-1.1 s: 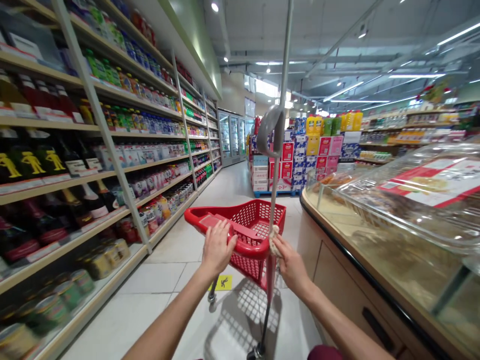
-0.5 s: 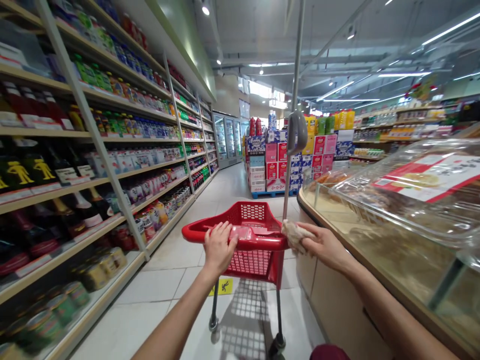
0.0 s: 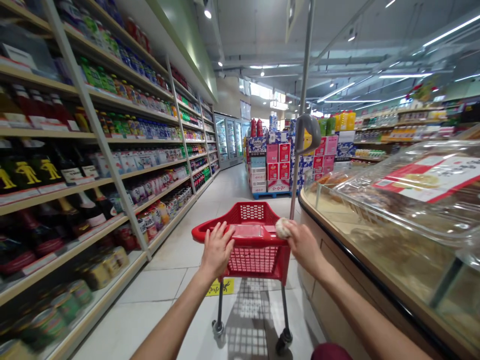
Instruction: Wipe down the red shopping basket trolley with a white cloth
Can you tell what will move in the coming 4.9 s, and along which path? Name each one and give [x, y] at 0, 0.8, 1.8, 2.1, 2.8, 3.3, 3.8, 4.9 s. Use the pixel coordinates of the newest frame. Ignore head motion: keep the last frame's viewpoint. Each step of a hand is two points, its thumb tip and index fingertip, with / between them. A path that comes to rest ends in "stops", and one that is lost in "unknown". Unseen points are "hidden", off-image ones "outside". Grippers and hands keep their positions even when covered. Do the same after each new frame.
white cloth: [283, 228] [280, 225] [259, 226] [265, 230] [230, 224] [235, 226] [256, 233] [221, 225]
left hand: [235, 239]/[238, 228] [235, 244]/[239, 228] [256, 235]/[257, 223] [258, 237]/[262, 225] [239, 232]/[240, 226] [241, 234]/[245, 225] [252, 238]/[254, 231] [235, 232]/[237, 224]
right hand: [287, 238]/[276, 226] [281, 236]/[271, 223] [285, 226]/[286, 210] [278, 231]/[279, 212] [281, 234]/[282, 216] [280, 238]/[281, 219] [276, 236]/[278, 217] [271, 232]/[273, 213]

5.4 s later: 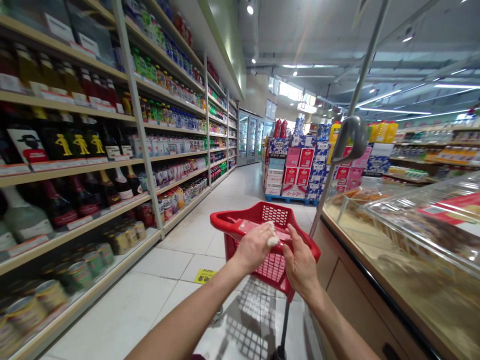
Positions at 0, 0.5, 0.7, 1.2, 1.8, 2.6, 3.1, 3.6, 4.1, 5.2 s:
red shopping basket trolley: [265, 240] [269, 239] [270, 238] [272, 239] [273, 240] [269, 237] [273, 239] [267, 240] [267, 242] [268, 262]
white cloth: [271, 236] [276, 235] [258, 224] [284, 242] [289, 244] [268, 229] [251, 228] [261, 243] [277, 252] [280, 264]
left hand: [265, 238]/[269, 230] [271, 239]/[275, 231] [263, 231]/[267, 224] [273, 241]/[279, 234] [280, 244]/[286, 237] [264, 234]/[270, 227] [248, 233]/[253, 225] [257, 250]/[263, 241] [270, 261]/[277, 253] [275, 271]/[284, 258]
right hand: [285, 245]/[288, 225] [291, 246]/[296, 225] [291, 247]/[295, 226] [291, 248]/[295, 227] [296, 247]/[300, 227] [294, 249]/[298, 228] [306, 241]/[307, 223] [313, 239]/[306, 230] [287, 244]/[280, 236] [331, 268]/[324, 265]

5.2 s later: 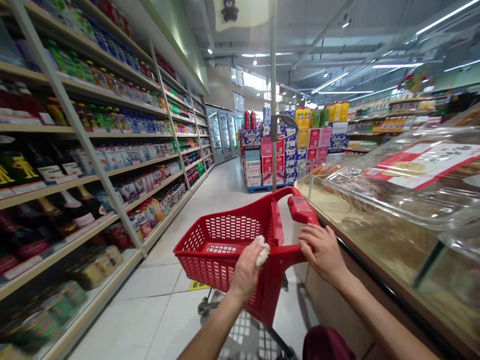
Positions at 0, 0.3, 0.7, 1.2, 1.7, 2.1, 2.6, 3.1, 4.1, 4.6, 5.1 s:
red shopping basket trolley: [244, 252] [244, 259] [240, 262] [247, 260] [248, 280] [238, 290] [238, 290] [228, 252] [234, 254] [249, 262] [251, 273]
white cloth: [261, 251] [231, 256] [196, 267] [212, 273] [203, 303] [211, 332] [191, 336] [199, 280] [217, 292] [231, 272] [254, 283]
left hand: [257, 259]/[263, 244] [237, 261]/[243, 250] [197, 271]/[204, 259] [198, 281]/[206, 267] [200, 302]/[201, 287] [205, 329]/[209, 318] [203, 339]/[205, 337] [196, 271]/[202, 274] [184, 270]/[195, 275] [211, 271]/[217, 269] [225, 276]/[228, 280]
right hand: [303, 242]/[298, 241] [299, 238]/[294, 237] [277, 254]/[275, 252] [286, 250]/[284, 247] [282, 261]/[279, 253] [221, 318]/[212, 310] outside/[185, 358] [207, 296]/[194, 289] [219, 300]/[213, 296] [242, 302]/[234, 296] [256, 307]/[248, 300]

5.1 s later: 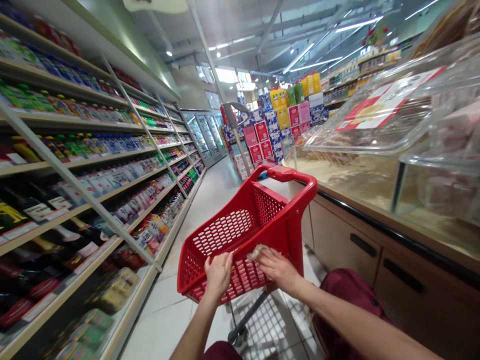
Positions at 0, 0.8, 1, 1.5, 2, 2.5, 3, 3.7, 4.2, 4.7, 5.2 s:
white cloth: [257, 253] [280, 254] [279, 218] [296, 198] [284, 198] [283, 200] [305, 178] [305, 178] [294, 196] [310, 186] [304, 212]
left hand: [229, 255]/[234, 259] [228, 254]/[232, 261] [234, 248]/[236, 244] [246, 245]/[248, 242] [246, 245]/[247, 242] [245, 249]/[246, 247] [245, 250]/[247, 247] [250, 251]/[250, 246] [253, 250]/[251, 245] [255, 251]/[254, 245] [257, 254]/[256, 245]
right hand: [262, 272]/[255, 269] [284, 257]/[272, 253] [295, 237]/[283, 231] [309, 224]/[295, 218] [291, 208]/[279, 204] [296, 202]/[285, 200] [306, 196]/[295, 192] [309, 194]/[298, 190] [308, 199]/[293, 195] [312, 196]/[302, 199] [313, 210]/[296, 205]

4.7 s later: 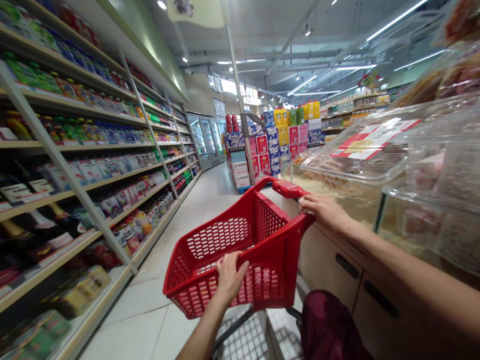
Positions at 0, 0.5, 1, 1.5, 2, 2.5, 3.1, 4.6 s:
white cloth: [303, 204] [295, 227] [307, 205] [301, 209] [317, 198] [297, 215] [298, 215] [305, 208]
right hand: [304, 214]/[294, 215] [304, 227]/[289, 219] [314, 217]/[300, 213] [316, 219]/[302, 214] [321, 216]/[307, 209] [321, 220]/[303, 214] [319, 221]/[302, 214] [316, 224]/[300, 216]

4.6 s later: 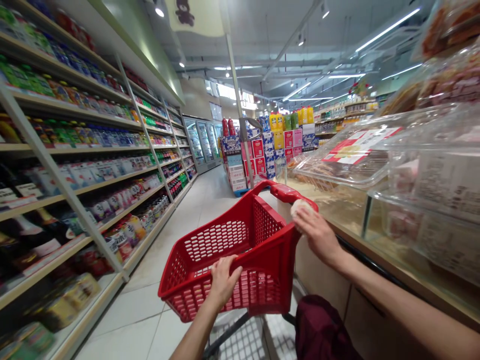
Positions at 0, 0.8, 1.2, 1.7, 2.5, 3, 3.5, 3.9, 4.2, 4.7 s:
white cloth: [299, 209] [301, 204] [298, 204] [284, 243] [290, 260] [310, 207] [279, 221] [282, 224] [301, 204] [277, 221]
right hand: [309, 225]/[294, 217] [312, 226]/[297, 217] [302, 223]/[289, 215] [305, 250]/[288, 246] [311, 261]/[292, 254] [321, 233]/[304, 217] [292, 231]/[276, 225] [286, 227]/[279, 224] [296, 211]/[289, 211] [283, 221]/[273, 217]

